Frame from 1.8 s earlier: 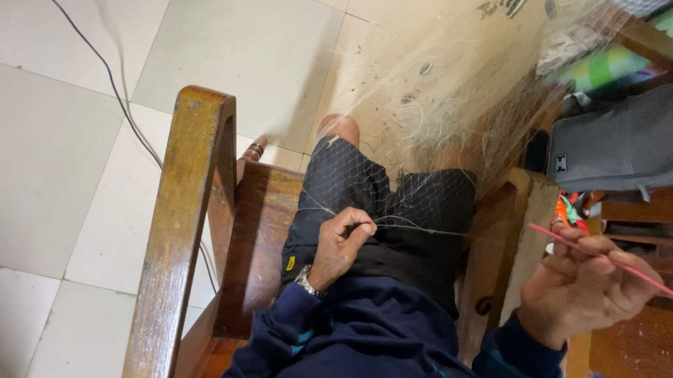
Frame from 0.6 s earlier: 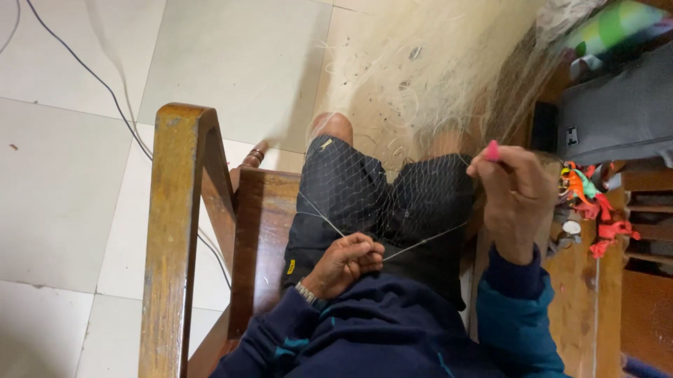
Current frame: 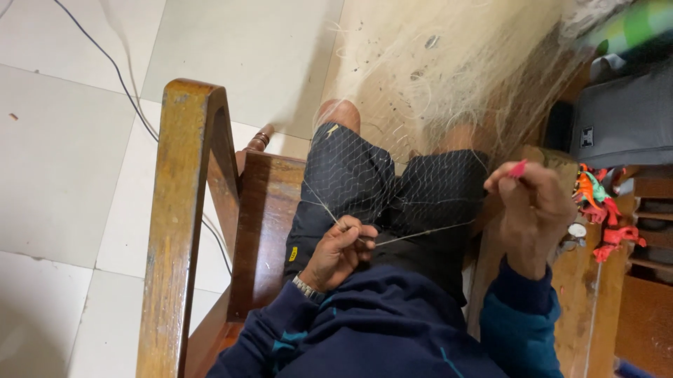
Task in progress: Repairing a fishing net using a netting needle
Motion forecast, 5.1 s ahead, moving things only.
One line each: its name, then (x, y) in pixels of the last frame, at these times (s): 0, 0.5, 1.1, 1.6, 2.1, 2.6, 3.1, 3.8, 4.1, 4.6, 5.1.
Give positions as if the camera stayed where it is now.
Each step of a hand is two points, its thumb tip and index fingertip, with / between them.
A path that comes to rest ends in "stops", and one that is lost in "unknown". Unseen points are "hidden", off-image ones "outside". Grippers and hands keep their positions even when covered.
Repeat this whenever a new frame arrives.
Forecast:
pink netting needle: (516, 170) (491, 193) (401, 209) (359, 248) (415, 249) (515, 145) (495, 133) (472, 115) (385, 94) (193, 247) (384, 224)
translucent fishing net: (440, 107) (434, 109) (429, 102) (428, 100) (423, 99) (417, 101) (419, 99) (419, 99) (441, 77) (435, 100) (420, 100)
left hand: (357, 229)/(358, 231) (355, 220)/(357, 222) (358, 215)/(361, 215) (361, 215)/(362, 216) (359, 217)/(359, 219) (367, 232)/(362, 215) (373, 226)/(364, 208) (375, 227)/(366, 204) (377, 226)/(364, 204) (376, 225)/(362, 206) (372, 222)/(362, 206)
right hand: (506, 173)/(507, 174) (483, 198)/(484, 194) (418, 205)/(407, 203) (375, 238)/(365, 235) (408, 253)/(396, 253) (516, 146)/(509, 141) (490, 138)/(482, 131) (465, 120)/(460, 113) (377, 100)/(368, 91) (215, 240)/(216, 235) (401, 221)/(396, 215)

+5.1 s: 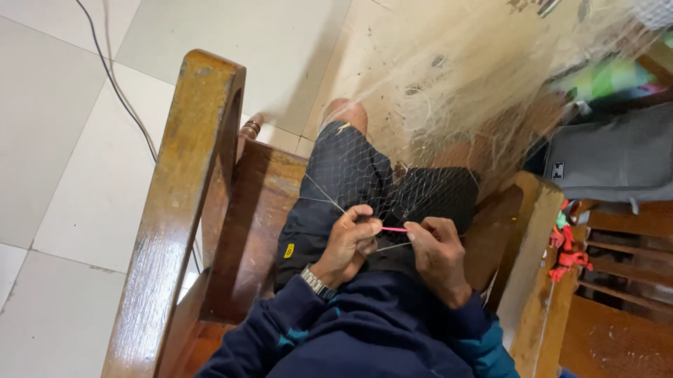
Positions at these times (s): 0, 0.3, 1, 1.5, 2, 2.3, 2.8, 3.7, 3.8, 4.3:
pink netting needle: (395, 229) (399, 224) (372, 216) (364, 237) (423, 246) (496, 257) (425, 168) (205, 258) (217, 284) (402, 217)
left hand: (380, 226)/(371, 209) (381, 225)/(372, 209) (381, 225)/(372, 209) (378, 225)/(372, 211) (380, 226)/(372, 213) (376, 226)/(370, 214) (373, 227)/(370, 211) (360, 223)/(363, 229) (361, 219)/(362, 225) (364, 212)/(364, 215)
right hand: (412, 228)/(408, 221) (414, 229)/(411, 222) (393, 225)/(386, 212) (356, 246)/(355, 250) outside (493, 258)/(463, 281) (425, 179)/(416, 168) (230, 249)/(218, 255) (252, 259)/(233, 272) (414, 216)/(412, 214)

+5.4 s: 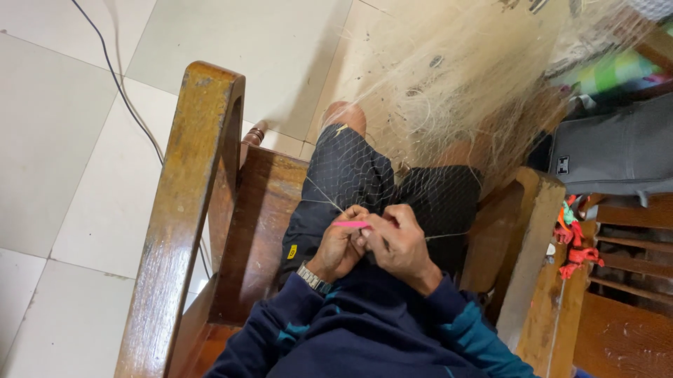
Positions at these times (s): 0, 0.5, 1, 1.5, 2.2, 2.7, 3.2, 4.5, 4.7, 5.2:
pink netting needle: (355, 225) (306, 352) (545, 300) (571, 175) (422, 215) (394, 215) (340, 336) (259, 308) (241, 276) (239, 262)
left hand: (364, 215)/(366, 216) (363, 215)/(361, 222) (362, 215)/(359, 226) (364, 215)/(359, 226) (363, 216)/(361, 211) (363, 216)/(364, 212) (367, 219)/(372, 217) (370, 234)/(375, 225) (369, 237)/(374, 224) (374, 238)/(376, 226)
right hand: (367, 226)/(369, 222) (323, 334)/(318, 335) (523, 311)/(513, 293) (562, 176)/(569, 175) (435, 216)/(431, 214) (404, 219)/(401, 213) (353, 307)/(343, 307) (271, 309)/(265, 312) (252, 283)/(260, 293) (250, 270)/(252, 280)

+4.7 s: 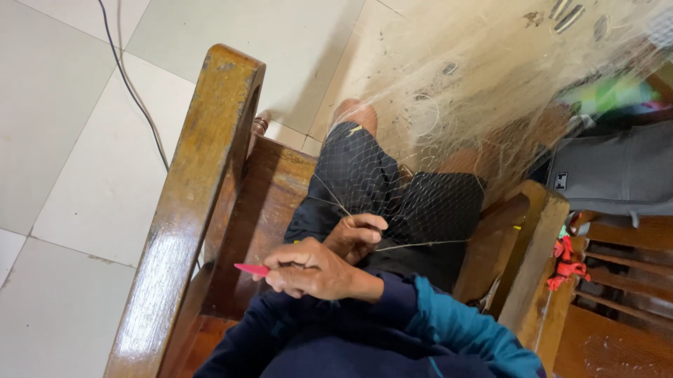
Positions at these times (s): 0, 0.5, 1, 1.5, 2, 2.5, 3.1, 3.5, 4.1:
pink netting needle: (254, 270) (253, 255) (233, 307) (391, 180) (403, 222) (375, 208) (340, 355) (297, 297) (343, 208)
translucent fishing net: (452, 119) (455, 119) (457, 119) (457, 115) (462, 118) (464, 118) (468, 119) (467, 119) (460, 117)
left hand: (376, 237)/(382, 225) (380, 239)/(383, 227) (383, 226)/(385, 222) (383, 221)/(384, 221) (384, 221)/(384, 220) (385, 226)/(384, 221) (386, 228)/(382, 232) (382, 228)/(384, 226) (373, 221)/(372, 222)
right hand: (265, 278)/(273, 289) (265, 265)/(266, 275) (254, 292)/(246, 294) (406, 194)/(398, 188) (421, 228)/(416, 220) (388, 220)/(388, 205) (352, 353)/(349, 347) (314, 299)/(316, 304) (371, 228)/(356, 225)

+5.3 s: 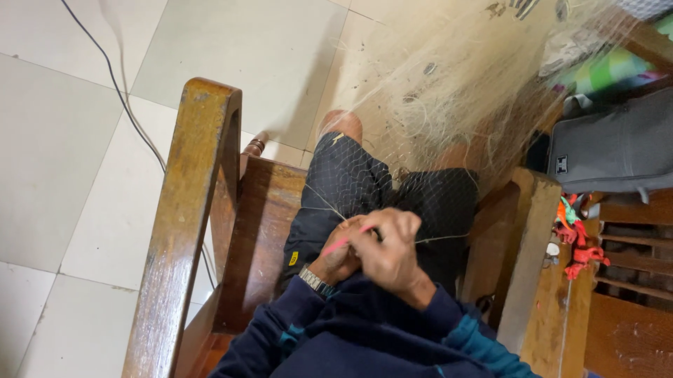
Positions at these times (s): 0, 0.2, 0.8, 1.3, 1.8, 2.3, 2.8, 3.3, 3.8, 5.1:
pink netting needle: (347, 239) (277, 354) (369, 282) (402, 239) (386, 238) (392, 240) (341, 240) (419, 140) (363, 131) (395, 229)
translucent fishing net: (439, 118) (438, 115) (431, 116) (435, 117) (437, 118) (439, 118) (439, 117) (448, 102) (439, 112) (437, 116)
left hand: (361, 224)/(369, 229) (363, 219)/(373, 223) (363, 234)/(366, 227) (364, 231)/(370, 220) (365, 231)/(372, 220) (367, 235)/(370, 227) (364, 235)/(373, 219) (369, 237)/(372, 220) (377, 235)/(372, 222) (375, 235)/(369, 220)
right hand: (363, 232)/(366, 233) (306, 317)/(291, 326) (392, 280)/(381, 278) (408, 238)/(405, 235) (396, 246)/(391, 237) (402, 250)/(401, 240) (349, 241)/(348, 241) (418, 129)/(411, 128) (362, 145)/(353, 141) (409, 228)/(406, 225)

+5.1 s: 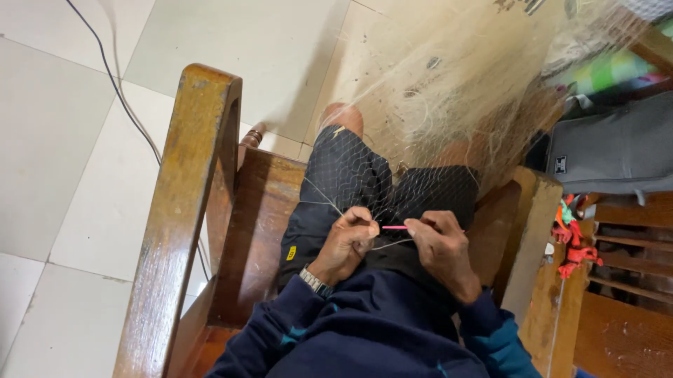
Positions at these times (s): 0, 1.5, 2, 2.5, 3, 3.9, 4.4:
pink netting needle: (396, 227) (287, 337) (435, 126) (441, 127) (236, 272) (393, 223) (392, 229)
translucent fishing net: (442, 113) (445, 114) (444, 89) (447, 91) (443, 113) stops
left hand: (375, 232)/(369, 217) (371, 235)/(370, 218) (376, 237)/(370, 217) (374, 235)/(370, 219) (352, 217)/(370, 219) (371, 227)/(368, 213) (370, 226)/(369, 217)
right hand: (410, 226)/(407, 223) (303, 319)/(286, 326) (431, 125)/(430, 115) (436, 125)/(439, 115) (257, 258)/(243, 262) (407, 222)/(404, 220) (407, 224)/(403, 225)

